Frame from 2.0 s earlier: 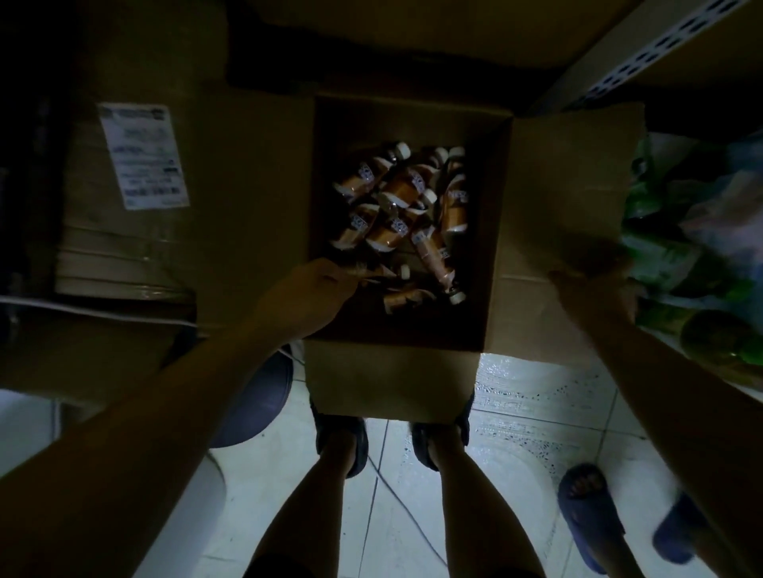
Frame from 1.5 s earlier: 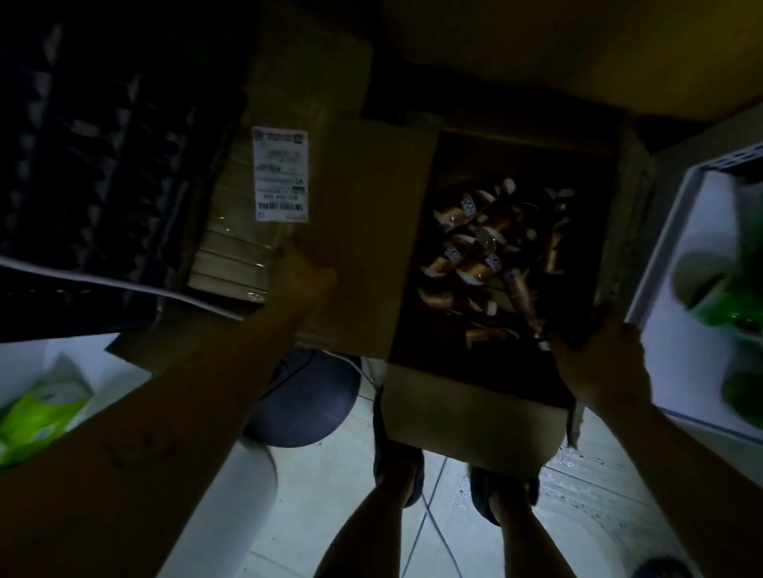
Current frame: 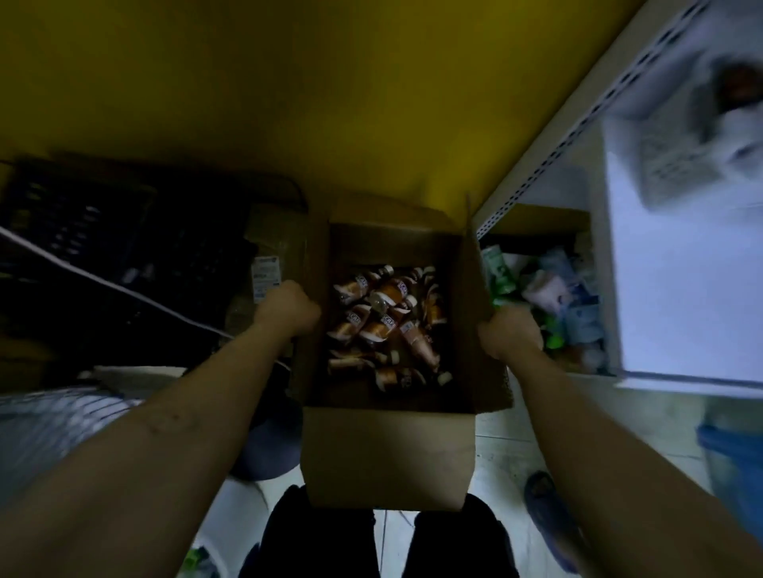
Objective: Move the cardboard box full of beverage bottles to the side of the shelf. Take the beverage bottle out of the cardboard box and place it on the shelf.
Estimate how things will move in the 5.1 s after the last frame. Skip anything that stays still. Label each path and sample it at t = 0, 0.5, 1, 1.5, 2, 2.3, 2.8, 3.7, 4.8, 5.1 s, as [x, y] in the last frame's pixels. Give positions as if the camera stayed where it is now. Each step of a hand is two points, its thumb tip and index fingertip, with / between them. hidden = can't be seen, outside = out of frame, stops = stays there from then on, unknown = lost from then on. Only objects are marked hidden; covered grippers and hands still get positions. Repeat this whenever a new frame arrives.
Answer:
open cardboard box: [391, 334] [393, 438] outside outside outside outside outside outside outside outside
left hand: [312, 305]/[301, 314] [203, 456]/[189, 489] outside outside outside outside outside outside outside outside
right hand: [484, 323]/[494, 330] [579, 454]/[591, 454] outside outside outside outside outside outside outside outside

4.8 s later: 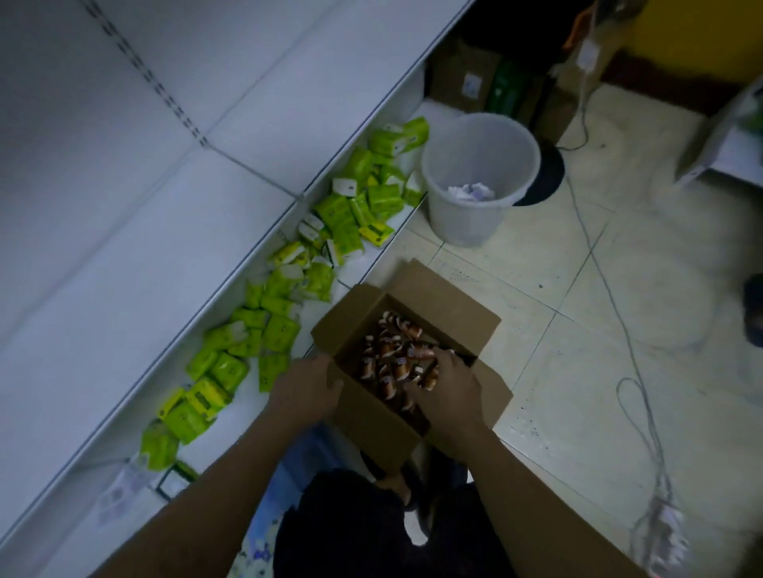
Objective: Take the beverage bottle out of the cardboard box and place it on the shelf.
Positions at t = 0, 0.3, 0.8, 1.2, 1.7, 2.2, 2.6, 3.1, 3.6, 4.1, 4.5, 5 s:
brown Nescafe bottle: [368, 365] [368, 365] [368, 365] [368, 365] [371, 352] [374, 351] [381, 341] [326, 316] [155, 273] outside outside outside
brown Nescafe bottle: [415, 385] [415, 385] [415, 385] [415, 385] [412, 381] [415, 386] [417, 375] [384, 343] [217, 265] [23, 317] outside outside
left hand: [339, 372]/[330, 367] [383, 360]/[369, 339] [377, 351]/[369, 341] [373, 343]/[371, 342] [381, 361]/[370, 353] [380, 360]/[373, 347] [384, 357]/[380, 340] [340, 338]/[331, 299] [188, 296]/[157, 249] [13, 369]/outside outside outside
right hand: [406, 378]/[429, 349] [446, 379]/[474, 346] [418, 368]/[449, 352] [398, 363]/[419, 357] [395, 390]/[419, 387] [398, 392]/[421, 391] [400, 376]/[416, 377] [358, 350]/[387, 341] [210, 288]/[222, 258] [41, 338]/[24, 306] outside outside

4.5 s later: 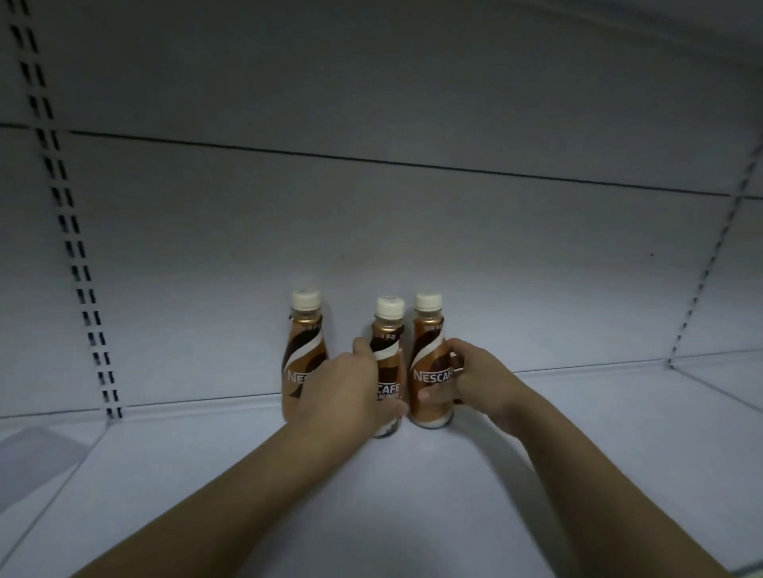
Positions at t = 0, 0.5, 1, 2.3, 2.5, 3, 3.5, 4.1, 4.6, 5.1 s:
brown Nescafe bottle: [385, 369] [360, 357] [352, 348] hidden hidden hidden hidden hidden hidden [349, 357]
brown Nescafe bottle: [430, 362] [402, 356] [395, 353] hidden hidden hidden hidden hidden hidden [428, 358]
brown Nescafe bottle: outside outside outside outside outside outside outside outside outside [528, 371]
brown Nescafe bottle: outside outside outside outside outside outside outside outside outside [595, 373]
left hand: [405, 395]/[373, 356] [376, 382]/[350, 340] [371, 376]/[361, 382] outside outside outside outside outside outside [538, 393]/[518, 335]
right hand: [421, 402]/[423, 359] [392, 401]/[410, 365] [388, 391]/[402, 356] unknown

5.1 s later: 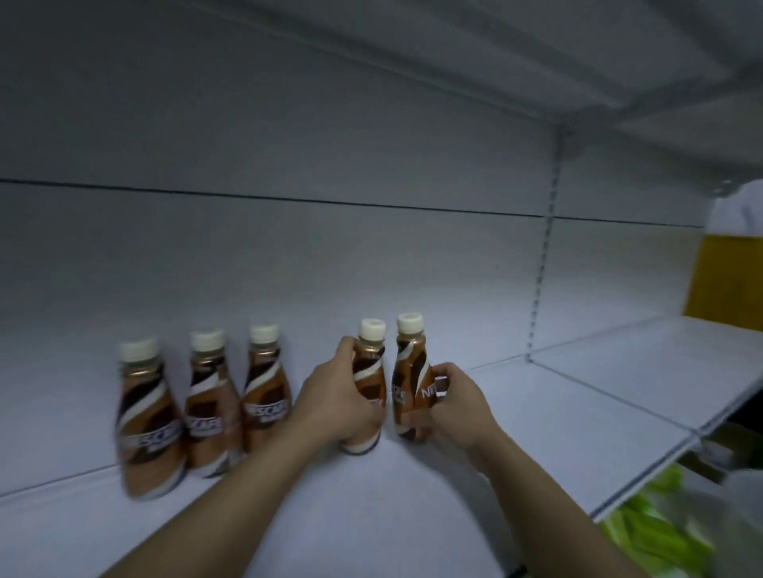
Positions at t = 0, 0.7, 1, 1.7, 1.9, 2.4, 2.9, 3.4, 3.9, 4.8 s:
brown Nescafe bottle: [366, 387] [297, 382] [289, 379] [281, 394] stops
brown Nescafe bottle: [412, 379] [328, 364] [324, 365] [318, 379] stops
left hand: [388, 405]/[368, 352] [319, 343]/[318, 316] [302, 351]/[306, 322] [360, 337]/[339, 322] [455, 387]/[447, 336] outside outside outside outside outside
right hand: [401, 425]/[420, 381] [334, 412]/[354, 373] [349, 408]/[357, 383] [366, 390]/[402, 342] [449, 401]/[489, 336] outside outside outside outside outside

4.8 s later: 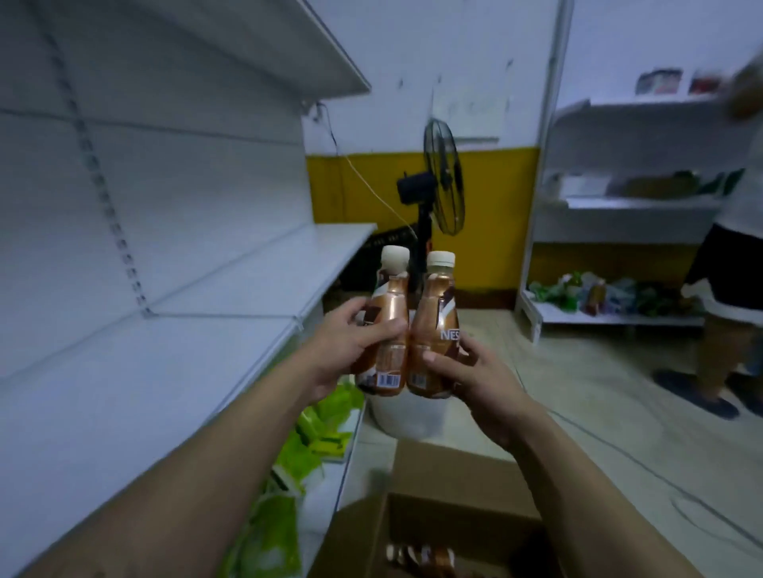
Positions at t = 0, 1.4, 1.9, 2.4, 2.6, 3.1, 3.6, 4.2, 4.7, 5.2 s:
brown Nescafe bottle: [385, 324] outside outside outside stops
brown Nescafe bottle: [435, 327] outside outside outside stops
brown Nescafe bottle: [423, 557] [423, 557] [423, 557] [423, 557] [423, 557] [423, 557] [423, 557] [415, 537] outside [442, 568]
brown Nescafe bottle: [471, 556] [471, 556] [471, 556] [471, 556] [471, 556] [471, 556] [471, 556] [478, 566] outside [471, 565]
left hand: [403, 329]/[396, 312] outside outside outside outside [427, 443]/[409, 393] [444, 546]/[433, 536] [436, 519]/[431, 555] outside outside/[438, 566]
right hand: [423, 358]/[422, 335] outside outside outside outside/[48, 242] [441, 461]/[464, 411] outside/[508, 577] [475, 556]/outside outside outside/[476, 562]

